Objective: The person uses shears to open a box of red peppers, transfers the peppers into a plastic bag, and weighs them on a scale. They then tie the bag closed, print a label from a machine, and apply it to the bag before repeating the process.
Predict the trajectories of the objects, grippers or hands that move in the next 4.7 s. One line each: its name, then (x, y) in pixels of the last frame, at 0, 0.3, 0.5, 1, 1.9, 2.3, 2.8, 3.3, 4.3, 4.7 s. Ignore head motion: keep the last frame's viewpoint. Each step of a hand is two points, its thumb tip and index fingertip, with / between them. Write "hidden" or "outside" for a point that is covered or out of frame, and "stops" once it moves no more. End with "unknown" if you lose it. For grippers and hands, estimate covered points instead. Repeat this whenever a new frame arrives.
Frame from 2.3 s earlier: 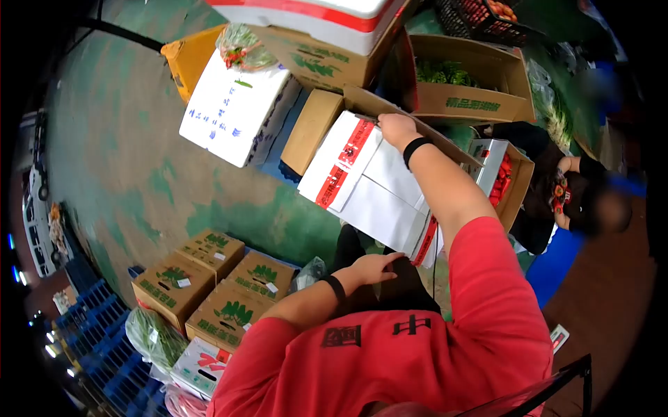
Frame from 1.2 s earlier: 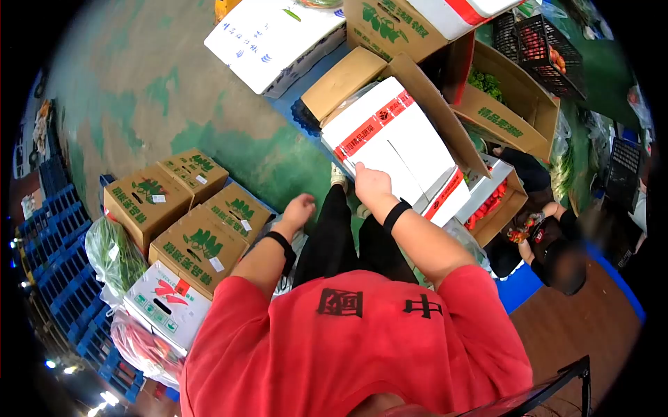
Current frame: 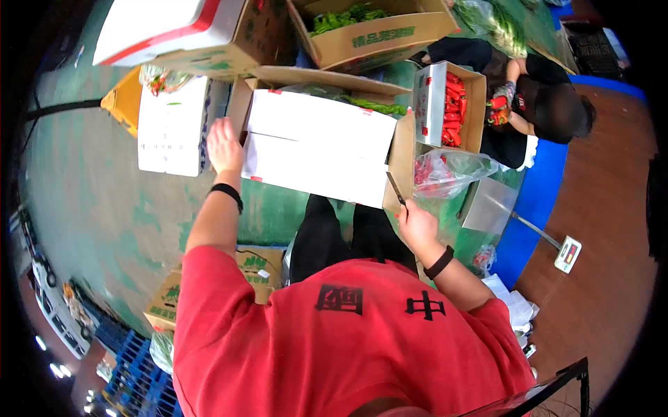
white cardboard box of red peppers: (318, 148) (320, 147) (320, 148) (318, 148) (317, 145) (332, 139) (350, 153) (350, 148) (362, 158) (362, 155)
black-handled knife: (398, 193) (412, 194) (417, 191) (420, 187) (420, 183) (432, 165) (466, 175) (465, 174) (460, 237) (449, 301)
left hand: (229, 134)/(229, 116) (302, 148)/(305, 145) (306, 149)/(305, 142) (273, 139)/(271, 132) (317, 164)/(311, 150) (315, 200)/(312, 195) (294, 199)/(278, 161) (297, 132)/(294, 138) (375, 223)/(375, 203) (362, 210)/(376, 194)
right hand: (403, 206)/(409, 209) (416, 206)/(420, 208) (424, 206)/(426, 209) (420, 198)/(421, 202) (415, 194)/(418, 193) (435, 176)/(439, 176) (462, 183)/(465, 180) (463, 183)/(467, 181) (455, 246)/(459, 243) (443, 305)/(441, 304)

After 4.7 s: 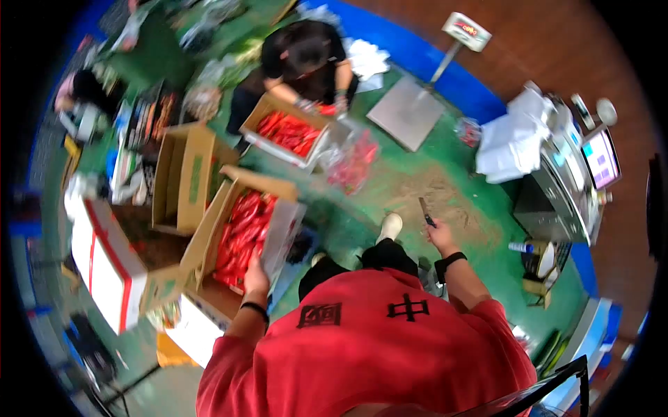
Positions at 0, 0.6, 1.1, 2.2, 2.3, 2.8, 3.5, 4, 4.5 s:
black-handled knife: (427, 213) (534, 203) (567, 191) hidden hidden hidden hidden hidden hidden
left hand: (258, 266)/(255, 250) (454, 179)/(440, 169) unknown
right hand: (427, 221)/(427, 222) (530, 206)/(529, 206) (566, 194)/(565, 192) (417, 87)/(414, 85) (393, 100)/(392, 95) (366, 119)/(368, 117) stops

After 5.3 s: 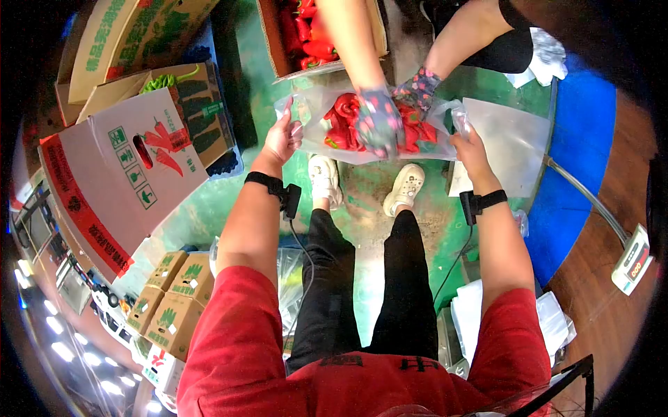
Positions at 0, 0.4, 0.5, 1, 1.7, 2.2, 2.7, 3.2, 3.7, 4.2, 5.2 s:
large clear bag of red peppers: (376, 125) (360, 115) (361, 114) (346, 111) (347, 110) (354, 118) (372, 119) (386, 133) (418, 121) (474, 176) (494, 161)
left hand: (287, 107)/(293, 98) (279, 106)/(284, 97) (279, 107)/(284, 97) (280, 112)/(287, 103) (279, 109)/(286, 100) (282, 111)/(287, 102) (298, 116)/(289, 99) (314, 145)/(306, 112) (350, 130)/(341, 101) (498, 209)/(490, 174) (514, 177)/(515, 160)
right hand: (452, 136)/(454, 119) (394, 121)/(395, 106) (357, 124)/(356, 115) (329, 133)/(327, 112) (332, 124)/(330, 110) (386, 116)/(398, 100) (440, 121)/(455, 124) (479, 150)/(500, 154) (501, 157)/(520, 152) (570, 250)/(573, 244) (547, 206)/(543, 206)

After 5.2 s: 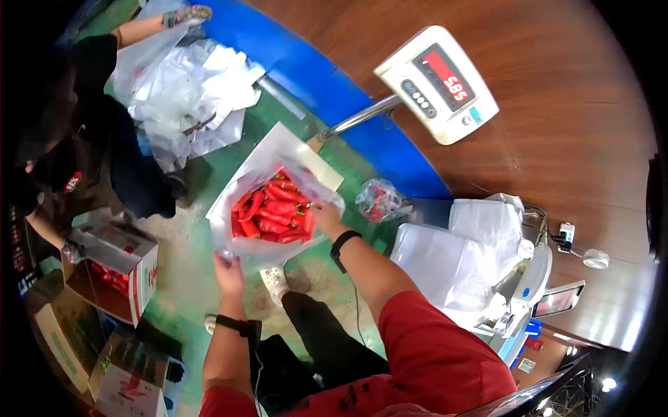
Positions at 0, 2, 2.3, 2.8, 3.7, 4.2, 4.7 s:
empty clear plastic bag: hidden (355, 298) (272, 287) (276, 296) (329, 283) (375, 214) (360, 176)
left hand: (235, 254)/(223, 245) (287, 299)/(286, 297) (292, 350)/(280, 332) (256, 357)/(252, 350) (271, 300)/(261, 290) (298, 283)/(296, 274) (269, 268)/(269, 260)
right hand: (312, 202)/(315, 204) (363, 301)/(365, 299) (280, 321)/(284, 324) (271, 340)/(279, 344) (410, 253)/(410, 256) (496, 236)/(510, 243) (515, 256)/(514, 261)

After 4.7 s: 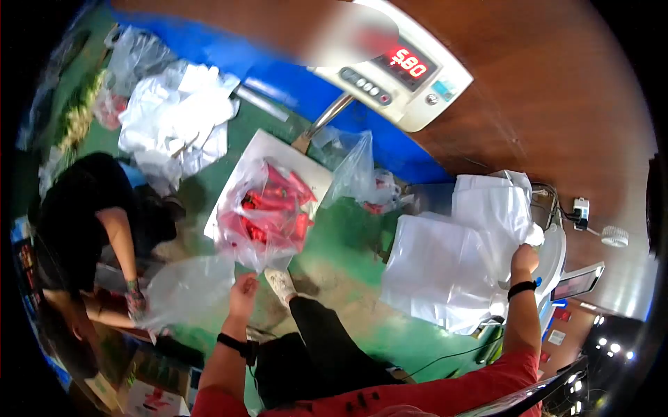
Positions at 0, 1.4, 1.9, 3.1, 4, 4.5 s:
small clear plastic bag: (530, 236) (267, 289) (272, 292) (236, 316) (231, 323) (229, 326)
left hand: (255, 281)/(254, 273) (258, 326)/(247, 319) (269, 326)/(262, 327) (229, 340)/(225, 331) (225, 350)/(221, 341) (224, 351)/(218, 343)
right hand: (522, 244)/(522, 249) (276, 313)/(275, 310) (273, 322)/(275, 319) (255, 223)/(248, 213) (267, 227)/(263, 205) (270, 224)/(271, 209)

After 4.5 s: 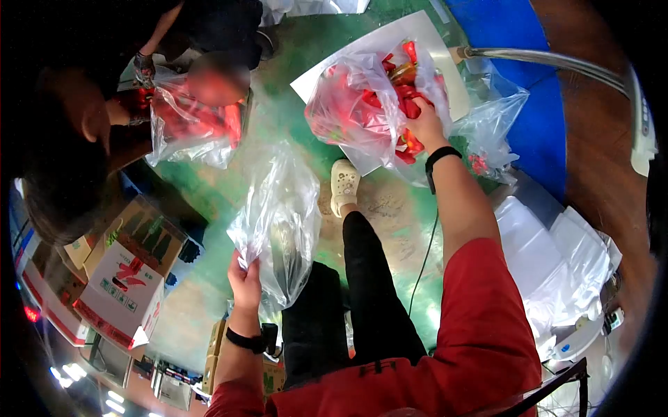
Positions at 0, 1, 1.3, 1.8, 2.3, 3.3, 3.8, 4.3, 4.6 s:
small clear plastic bag: (278, 224) (271, 300) (270, 233) (293, 196) (297, 190) (273, 287) (280, 190) (305, 185) (305, 185)
handful of red peppers: (411, 106) (261, 246) (265, 220) (302, 171) (310, 165) (254, 310) (281, 186) (324, 185) (324, 185)
left hand: (254, 257)/(249, 242) (298, 341)/(304, 336) (256, 292)/(264, 289) (270, 269)/(279, 265) (271, 268)/(278, 263) (275, 331)/(255, 297) (258, 233)/(251, 224) (356, 172)/(338, 135) (365, 158)/(364, 156)
right hand: (402, 117)/(412, 101) (282, 256)/(276, 250) (366, 176)/(366, 173) (383, 123)/(386, 111) (376, 131)/(380, 123) (291, 257)/(292, 254) unknown

